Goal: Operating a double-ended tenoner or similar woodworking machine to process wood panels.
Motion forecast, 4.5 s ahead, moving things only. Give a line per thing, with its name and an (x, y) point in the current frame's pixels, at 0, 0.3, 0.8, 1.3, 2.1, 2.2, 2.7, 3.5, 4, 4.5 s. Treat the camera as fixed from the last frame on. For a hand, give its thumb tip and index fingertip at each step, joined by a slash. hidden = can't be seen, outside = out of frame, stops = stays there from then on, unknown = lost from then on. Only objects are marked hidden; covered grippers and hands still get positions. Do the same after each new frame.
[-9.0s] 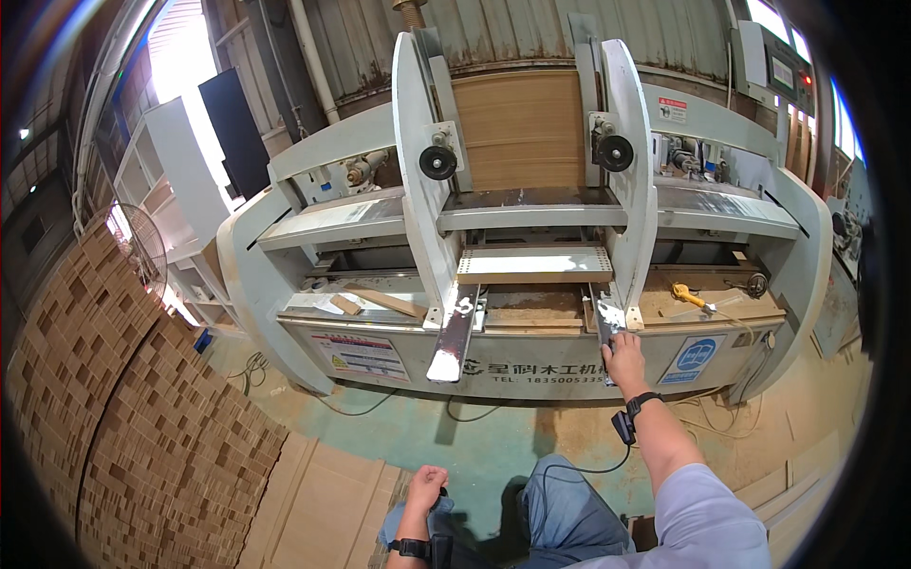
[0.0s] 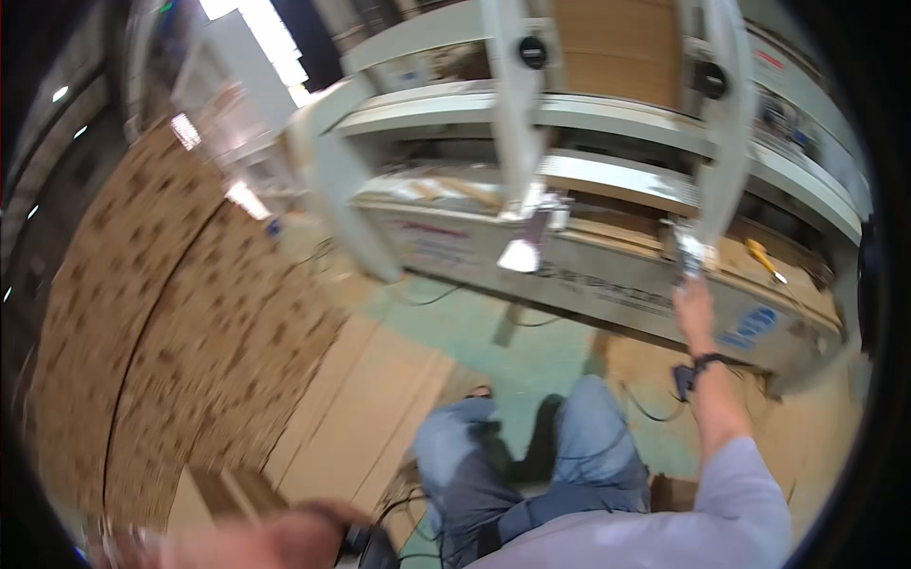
left hand: outside/(105, 552) (359, 312)/(368, 304) (449, 356)/(456, 356) (462, 356)/(467, 355) stops

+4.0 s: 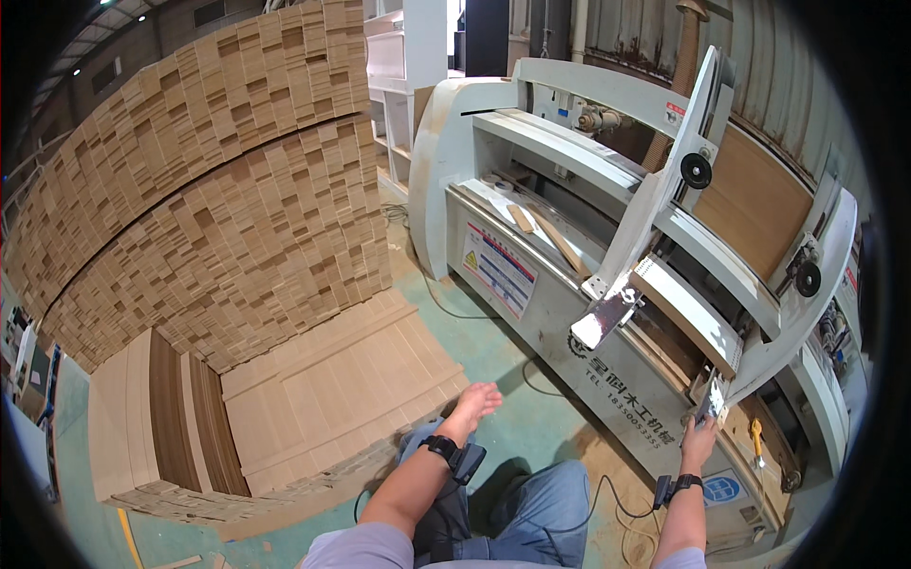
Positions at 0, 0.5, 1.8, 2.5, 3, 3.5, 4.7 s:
left hand: (493, 384)/(494, 388) (495, 384)/(494, 388) (476, 377)/(471, 389) (477, 380)/(473, 383) (529, 368)/(528, 373) (632, 260)/(624, 264) (671, 342)/(683, 309)

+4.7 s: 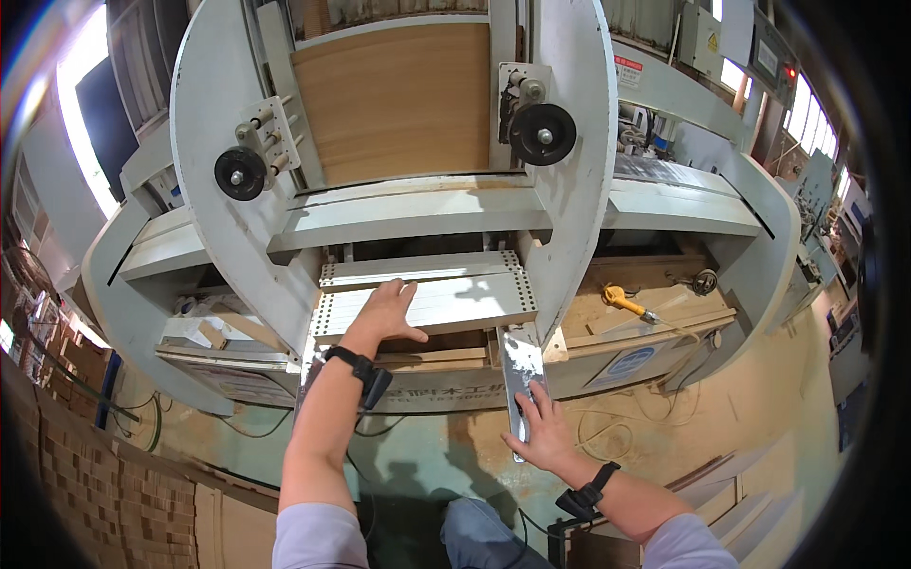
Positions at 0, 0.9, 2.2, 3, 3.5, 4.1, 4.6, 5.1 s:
stack of wooden boards with notched ends: (424, 306) (426, 487) (532, 397) outside hidden hidden hidden hidden
left hand: (421, 338)/(409, 286) (423, 509)/(425, 461) outside outside unknown
right hand: (508, 437)/(523, 397) (466, 464)/(472, 430) (556, 431)/(553, 379) outside unknown

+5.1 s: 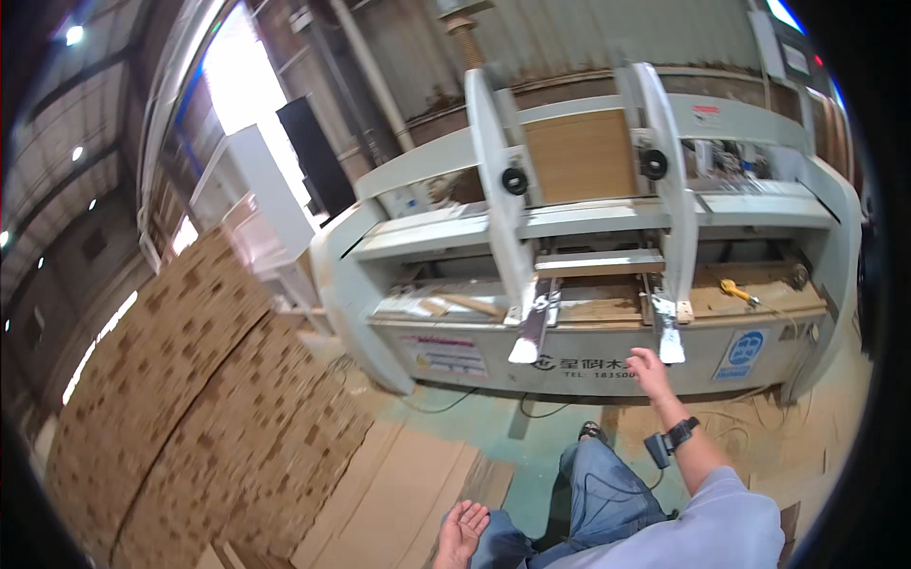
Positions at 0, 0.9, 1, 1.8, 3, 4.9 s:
left hand: (459, 506)/(469, 505) (513, 467)/(524, 466) (511, 468)/(523, 467) (491, 468)/(505, 467) stops
right hand: (633, 359)/(631, 353) (653, 347)/(662, 329) stops

